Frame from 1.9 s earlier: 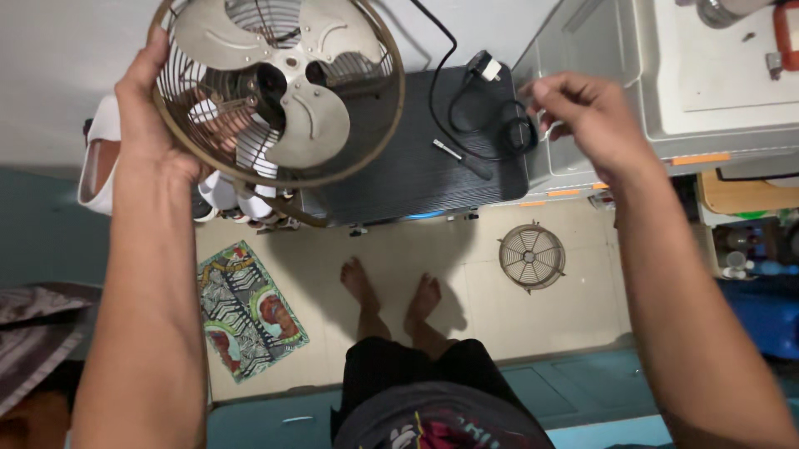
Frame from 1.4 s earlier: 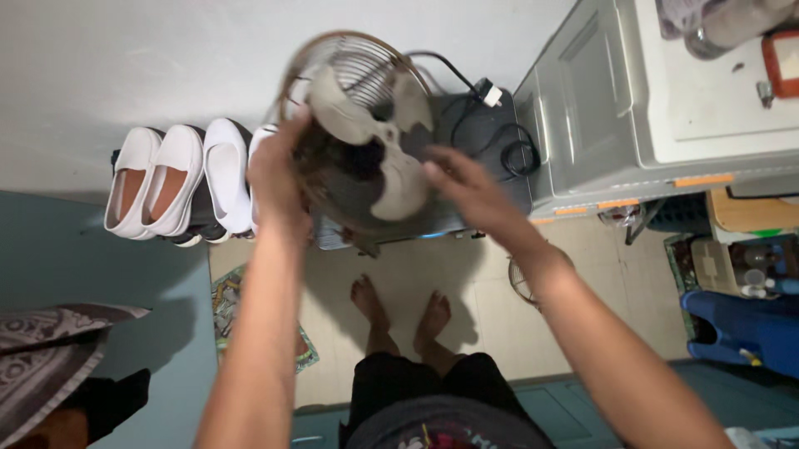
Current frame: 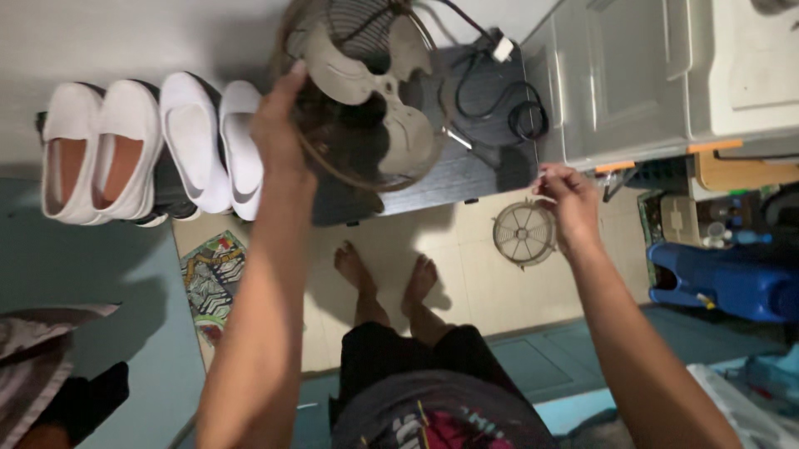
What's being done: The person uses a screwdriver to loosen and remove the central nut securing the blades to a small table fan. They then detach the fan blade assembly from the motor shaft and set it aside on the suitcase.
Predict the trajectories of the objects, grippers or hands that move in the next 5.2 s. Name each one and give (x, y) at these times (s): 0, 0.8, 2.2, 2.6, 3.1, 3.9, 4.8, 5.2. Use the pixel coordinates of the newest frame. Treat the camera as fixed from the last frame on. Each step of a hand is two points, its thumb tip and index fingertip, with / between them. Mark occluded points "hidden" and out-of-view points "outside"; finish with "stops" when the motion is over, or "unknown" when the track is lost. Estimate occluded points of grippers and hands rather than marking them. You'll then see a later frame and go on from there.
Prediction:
small metal table fan: (366, 90) (312, 58) (226, 112) (311, 159) (347, 125) (354, 89) (354, 72) (358, 72)
black-handled screwdriver: (472, 147) (472, 147) (472, 147) (472, 147) (472, 147) (475, 149) (476, 151) (494, 124)
left hand: (296, 75)/(305, 79) (220, 15)/(256, 36) (116, 86)/(155, 79) (203, 142)/(244, 141) (267, 106)/(291, 109) (280, 70)/(302, 72) (288, 73)/(306, 78) (289, 72)/(310, 81)
right hand: (548, 170)/(542, 166) (480, 181)/(477, 170) (472, 170)/(469, 162) (416, 153)/(411, 150) (427, 191)/(423, 186) (481, 158)/(488, 142) (481, 153)/(481, 139) (495, 130)/(501, 119)

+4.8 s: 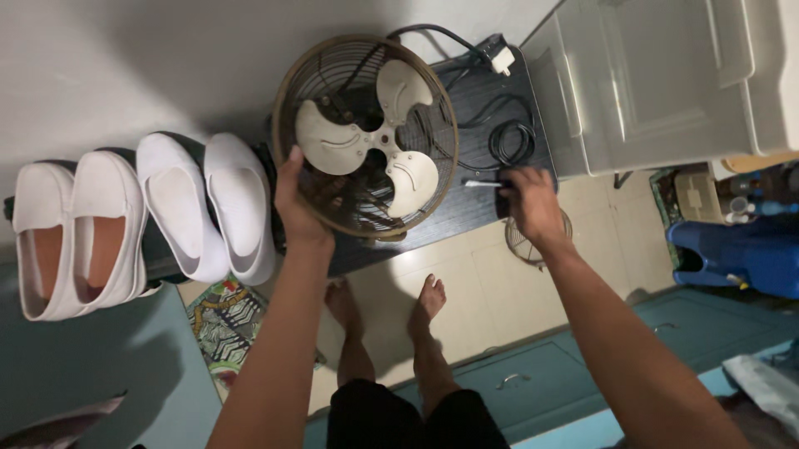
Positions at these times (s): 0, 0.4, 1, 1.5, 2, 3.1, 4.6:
black-handled screwdriver: (497, 185) (514, 155) (528, 173) (508, 176) stops
left hand: (294, 153)/(313, 149) (296, 152)/(317, 152) (297, 153)/(310, 152) (298, 154)/(325, 161) (305, 162)/(305, 142) (285, 162)/(326, 157) (296, 166)/(323, 166)
right hand: (506, 191)/(503, 176) (518, 164)/(523, 152) (532, 187)/(536, 176) (408, 198)/(406, 188) (344, 179)/(357, 172) (344, 176)/(344, 161) (351, 176)/(348, 166)

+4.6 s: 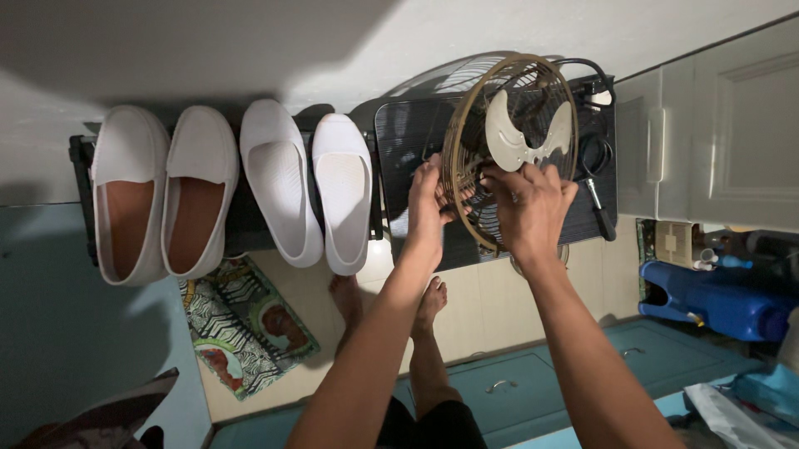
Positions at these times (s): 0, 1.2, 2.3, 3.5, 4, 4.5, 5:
left hand: (432, 163)/(447, 165) (451, 163)/(448, 149) (452, 150)/(452, 135) (458, 169)/(439, 149) (454, 167)/(436, 149) stops
right hand: (490, 182)/(489, 172) (605, 205)/(600, 200) (594, 188)/(597, 183) (480, 184)/(480, 168) (481, 180)/(483, 167) stops

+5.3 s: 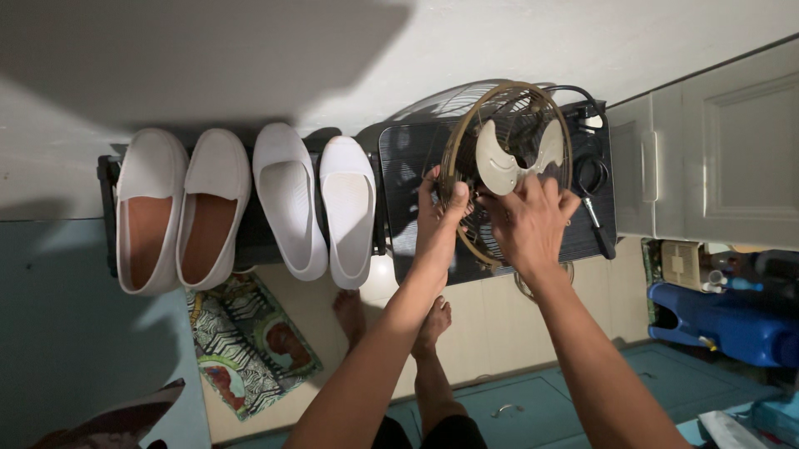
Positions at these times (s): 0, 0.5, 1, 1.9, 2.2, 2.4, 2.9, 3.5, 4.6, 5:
small metal table fan: (507, 167) (508, 166) (509, 167) (508, 169) (514, 173) (520, 174) (535, 178) (539, 177) (525, 172) (512, 172)
small metal nut: hidden hidden hidden hidden (533, 208) (580, 217) (593, 233) (571, 220) stops
left hand: (461, 188)/(444, 170) (459, 187)/(442, 169) (461, 186)/(443, 170) (462, 185)/(445, 168) (461, 186)/(444, 168) (465, 186)/(445, 173) (472, 187)/(470, 171) (462, 192)/(464, 174) (462, 190)/(449, 175) (461, 193)/(440, 174)
right hand: (486, 198)/(491, 187) (487, 198)/(490, 191) (488, 203)/(488, 191) (488, 215)/(503, 202) (537, 224)/(548, 204) (584, 234)/(604, 213) (610, 246)/(620, 234) (584, 237)/(593, 230) (583, 228)/(588, 223) (485, 210)/(493, 195)

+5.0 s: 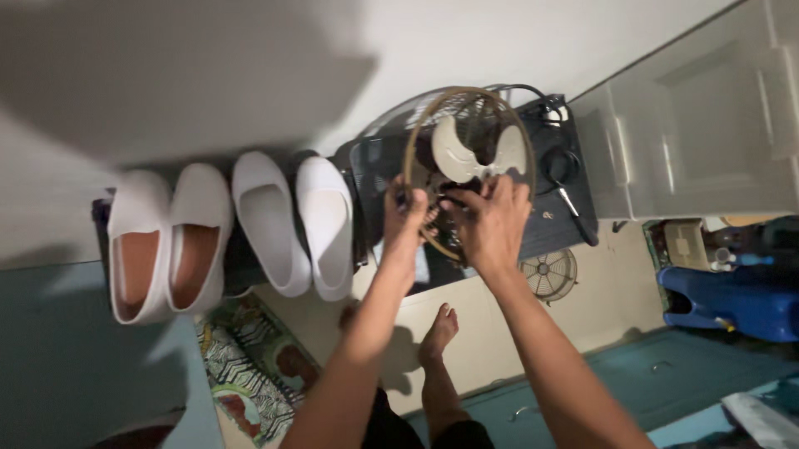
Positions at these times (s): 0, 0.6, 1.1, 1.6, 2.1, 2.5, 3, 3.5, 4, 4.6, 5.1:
small metal table fan: (468, 170) (467, 170) (465, 169) (466, 178) (508, 170) stops
small dark screw fastener: hidden hidden hidden hidden (506, 219) (689, 152) outside outside (732, 226) (704, 208) (644, 234)
left hand: (420, 193)/(406, 179) (401, 194)/(414, 192) (425, 205)/(422, 195) (416, 212)/(407, 202) (386, 217)/(367, 206) (668, 158)/(624, 127) outside outside (700, 223)/(662, 192) (688, 207)/(655, 185) (629, 233)/(602, 220)
right hand: (445, 207)/(451, 192) (443, 218)/(445, 199) (439, 222)/(440, 198) (490, 219)/(481, 208) (516, 221)/(506, 212) (692, 187)/(709, 144) outside outside (772, 245)/(781, 236) (739, 219)/(740, 207) (675, 239)/(675, 228)

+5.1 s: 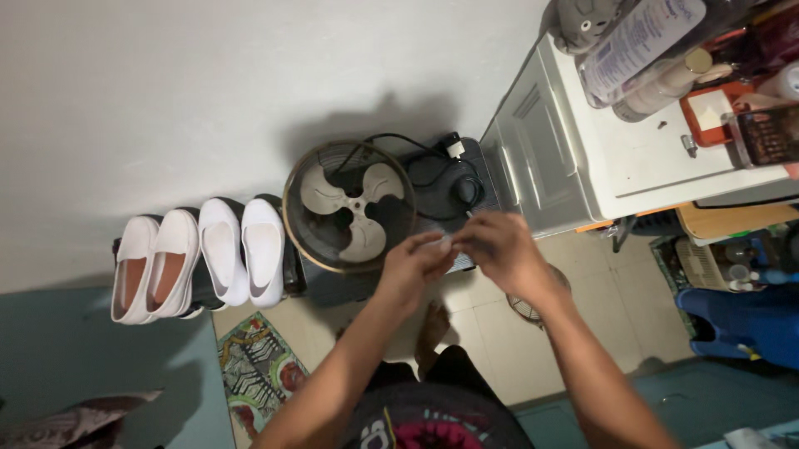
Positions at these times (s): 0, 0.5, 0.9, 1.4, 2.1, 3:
small metal table fan: (350, 206) (350, 206) (350, 206) (350, 206) (354, 200) (376, 208)
small dark screw fastener: (451, 243) (443, 254) (415, 248) hidden hidden hidden
left hand: (444, 243)/(441, 233) (436, 258)/(431, 246) (410, 250)/(409, 244) (322, 284)/(315, 272) (269, 246)/(270, 239) (292, 241)/(291, 233)
right hand: (458, 247)/(457, 237) (448, 259)/(451, 250) (419, 251)/(422, 243) (326, 263)/(330, 256) (324, 262)/(380, 217) (369, 285)/(371, 248)

